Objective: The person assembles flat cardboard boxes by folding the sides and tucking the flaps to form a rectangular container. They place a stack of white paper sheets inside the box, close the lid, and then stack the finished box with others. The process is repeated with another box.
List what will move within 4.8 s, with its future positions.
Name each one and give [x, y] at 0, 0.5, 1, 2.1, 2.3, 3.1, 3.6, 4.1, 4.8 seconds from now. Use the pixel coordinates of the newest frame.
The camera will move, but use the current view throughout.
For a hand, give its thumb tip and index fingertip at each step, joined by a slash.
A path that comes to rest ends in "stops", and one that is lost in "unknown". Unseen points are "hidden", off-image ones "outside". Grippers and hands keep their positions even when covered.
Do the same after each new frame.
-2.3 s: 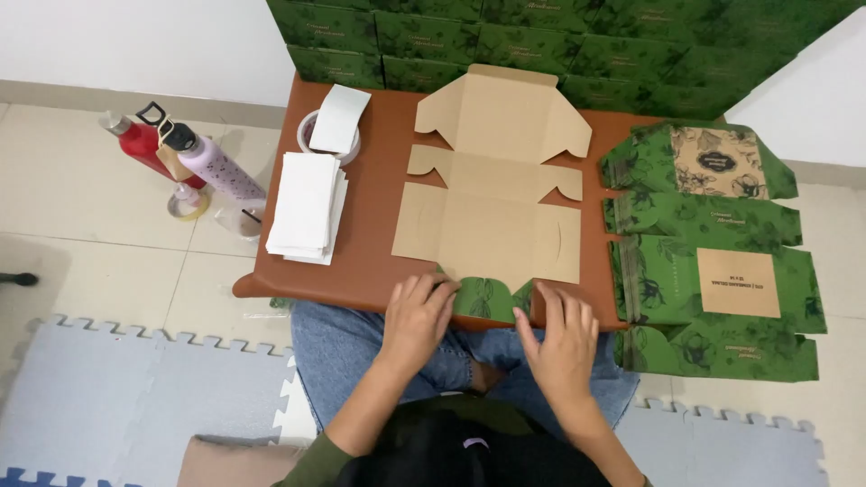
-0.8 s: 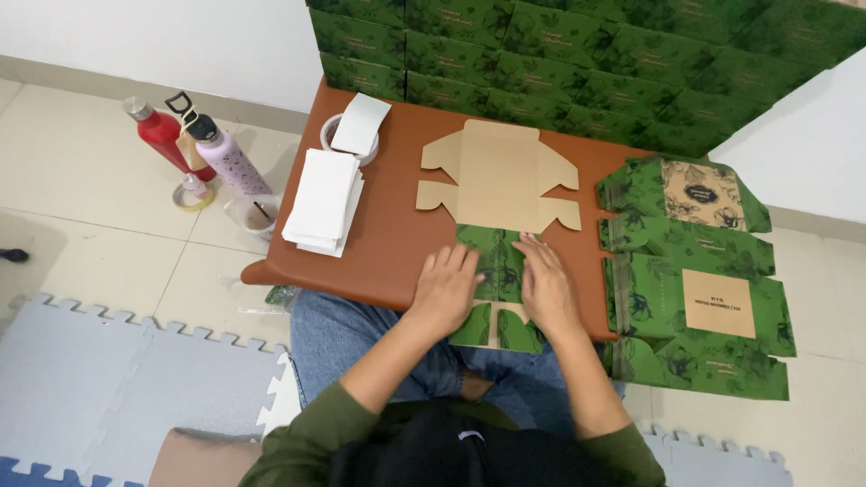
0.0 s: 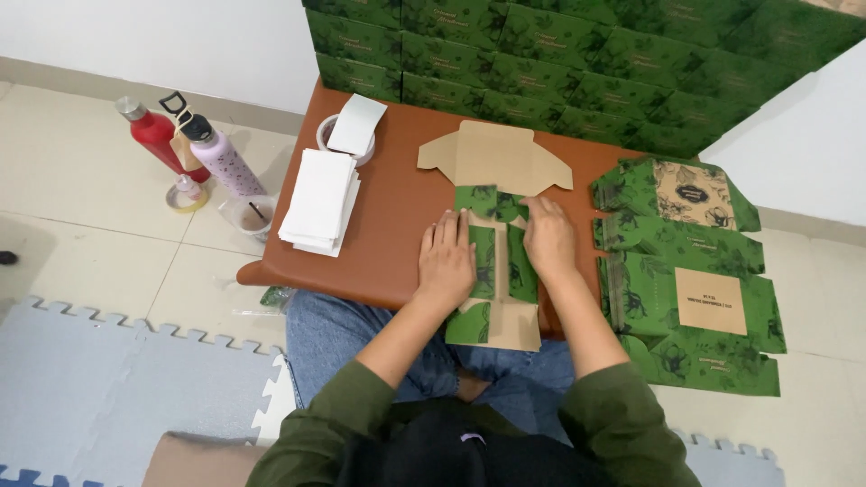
green and kraft cardboard box: [495, 233] [496, 235] [498, 233] [498, 230] [486, 225] [470, 226] [463, 218] [465, 218] [491, 227]
left hand: [475, 244]/[464, 213] [474, 219]/[472, 193] [475, 210]/[472, 177] [447, 174]/[430, 150] [426, 208]/[392, 181] [479, 273]/[475, 276] [481, 273]/[477, 275] [501, 286]/[502, 292] [457, 317]/[464, 314]
right hand: [534, 218]/[521, 204] [529, 215]/[525, 184] [534, 180]/[521, 147] [576, 185]/[563, 155] [621, 295]/[613, 243] [540, 319]/[533, 313] [519, 298]/[519, 296] [565, 281]/[559, 263] [483, 363]/[480, 321]

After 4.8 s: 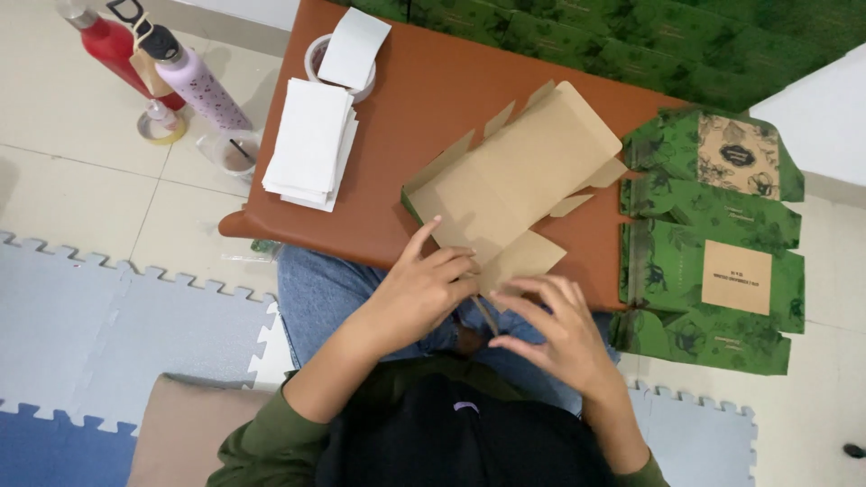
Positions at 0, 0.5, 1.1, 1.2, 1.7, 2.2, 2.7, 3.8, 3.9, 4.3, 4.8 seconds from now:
green and kraft cardboard box: [511, 189] [506, 183] [506, 177] [505, 177] [508, 176] [510, 172] [513, 157] [501, 157] [502, 159] [505, 155] [539, 154]
left hand: [466, 290]/[474, 288] [453, 274]/[443, 273] [460, 257]/[458, 250] [459, 258]/[462, 244] [470, 253]/[462, 255] [473, 256]/[464, 257] [439, 253]/[431, 208] [484, 214]/[475, 213] [487, 216]/[485, 214] [501, 220]/[500, 224] [501, 259]/[503, 235]
right hand: [491, 340]/[491, 297] [495, 248]/[502, 249] [536, 251]/[507, 228] [579, 244]/[559, 213] [542, 231]/[532, 234] [512, 239]/[496, 245] [584, 220]/[569, 197] [537, 241]/[533, 234] [537, 241]/[533, 234] [533, 241]/[528, 235] [560, 253]/[561, 224]

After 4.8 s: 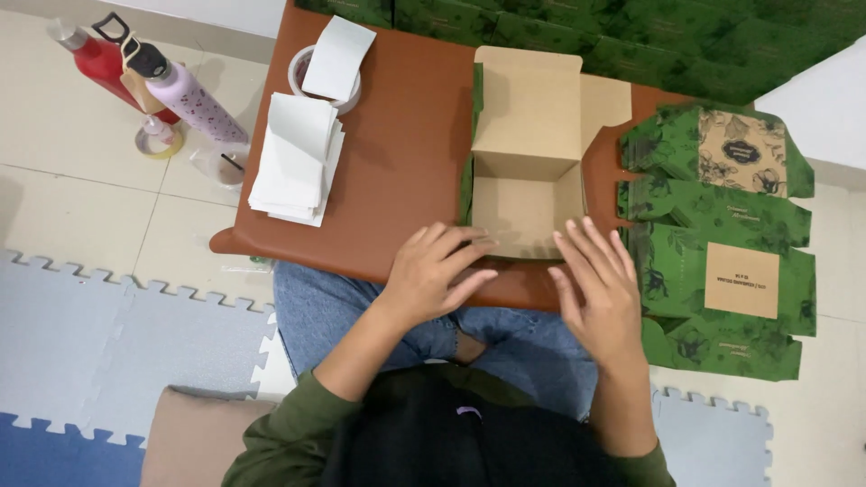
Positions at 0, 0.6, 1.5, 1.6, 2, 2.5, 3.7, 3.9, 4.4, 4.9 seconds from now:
green and kraft cardboard box: [530, 162] [536, 159] [536, 159] [536, 159] [536, 159] [536, 159] [562, 170] [546, 203] [544, 206] [532, 205]
white paper sheet: [292, 153] [292, 153] [338, 232] [356, 234] [435, 225] [534, 206] [536, 206] [536, 206] hidden hidden
left hand: [493, 272]/[495, 247] [368, 240]/[374, 230] [338, 221]/[333, 209] [355, 234]/[350, 226] [424, 259]/[389, 174] [493, 185]/[506, 186] [504, 142]/[503, 65] [470, 186]/[477, 140] [463, 215]/[479, 156] [457, 193]/[472, 134]
right hand: [555, 264]/[555, 235] [429, 256]/[405, 240] [388, 330]/[363, 329] [407, 307]/[379, 294] [499, 215]/[501, 211] [568, 198]/[568, 203] [628, 188]/[660, 131] [625, 208]/[626, 168] [606, 241]/[600, 184] [597, 250]/[582, 181]

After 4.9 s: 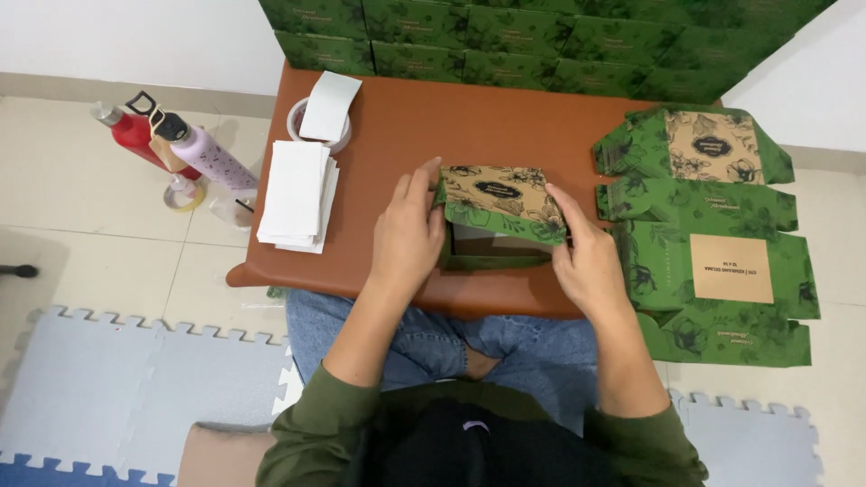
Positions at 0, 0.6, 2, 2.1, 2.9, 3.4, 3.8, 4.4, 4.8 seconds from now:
green and kraft cardboard box: [501, 214] [496, 212] [492, 227] [492, 227] [492, 228] [494, 229] [492, 220] outside outside
left hand: [432, 210]/[439, 157] [427, 214]/[429, 157] [447, 280]/[449, 272] [447, 278]/[448, 273] [449, 280]/[452, 276] [455, 277]/[456, 274] [444, 272]/[430, 236] outside outside
right hand: [567, 249]/[542, 187] [563, 250]/[541, 190] [541, 269]/[548, 256] [543, 267]/[546, 259] [544, 268]/[543, 264] [546, 268]/[546, 261] [529, 272]/[552, 234] outside outside

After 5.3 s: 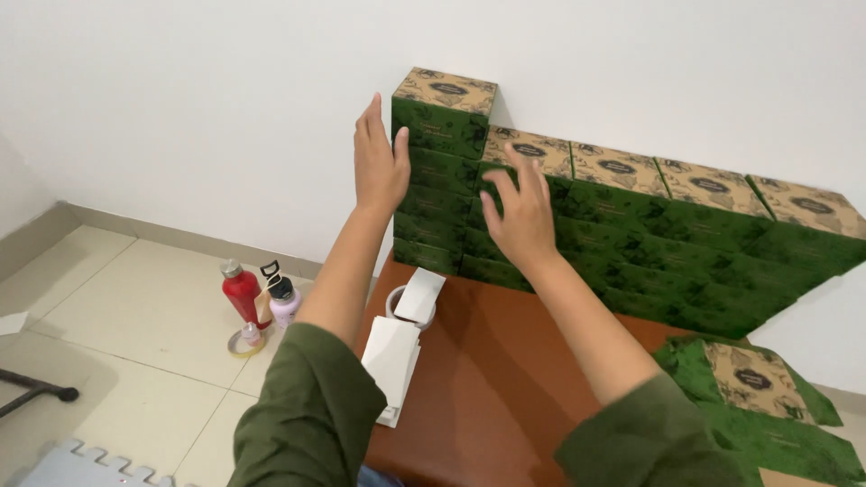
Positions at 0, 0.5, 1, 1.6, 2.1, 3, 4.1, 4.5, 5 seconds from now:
green and kraft cardboard box: [751, 417] [751, 417] [751, 417] [751, 417] outside [801, 446] [573, 393] [574, 389] [572, 424]
left hand: [401, 130]/[378, 96] outside/[602, 465] outside/[621, 477] outside/[718, 481] outside outside [493, 433]/[476, 417] [499, 461]/[498, 424] [469, 437]/[460, 443]
right hand: [484, 191]/[487, 180] outside/[606, 471] outside outside outside outside [482, 475]/[493, 421] outside/[586, 449] [635, 485]/[661, 460]

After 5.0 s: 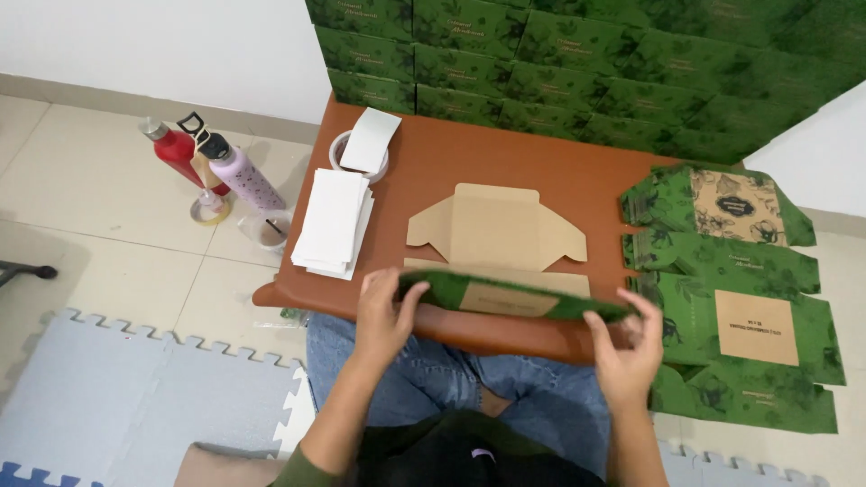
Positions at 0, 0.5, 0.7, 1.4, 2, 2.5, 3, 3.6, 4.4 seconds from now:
green and kraft cardboard box: [503, 268] [503, 262] [508, 263] [497, 283] [499, 274] [505, 276] [540, 270] [478, 279] [476, 260]
left hand: [422, 284]/[414, 290] [431, 262]/[419, 236] [428, 265]/[418, 235] [492, 278]/[473, 234] [498, 269]/[488, 225] [498, 271]/[495, 233] [490, 302]/[482, 289] [461, 330]/[445, 271] [492, 328]/[446, 272]
right hand: [589, 315]/[619, 292] [521, 286]/[532, 251] [435, 279]/[437, 239] [506, 345]/[527, 308] [521, 264]/[541, 229] [542, 336]/[558, 302] [631, 297]/[648, 290] [493, 312]/[504, 266] [561, 285]/[569, 249]

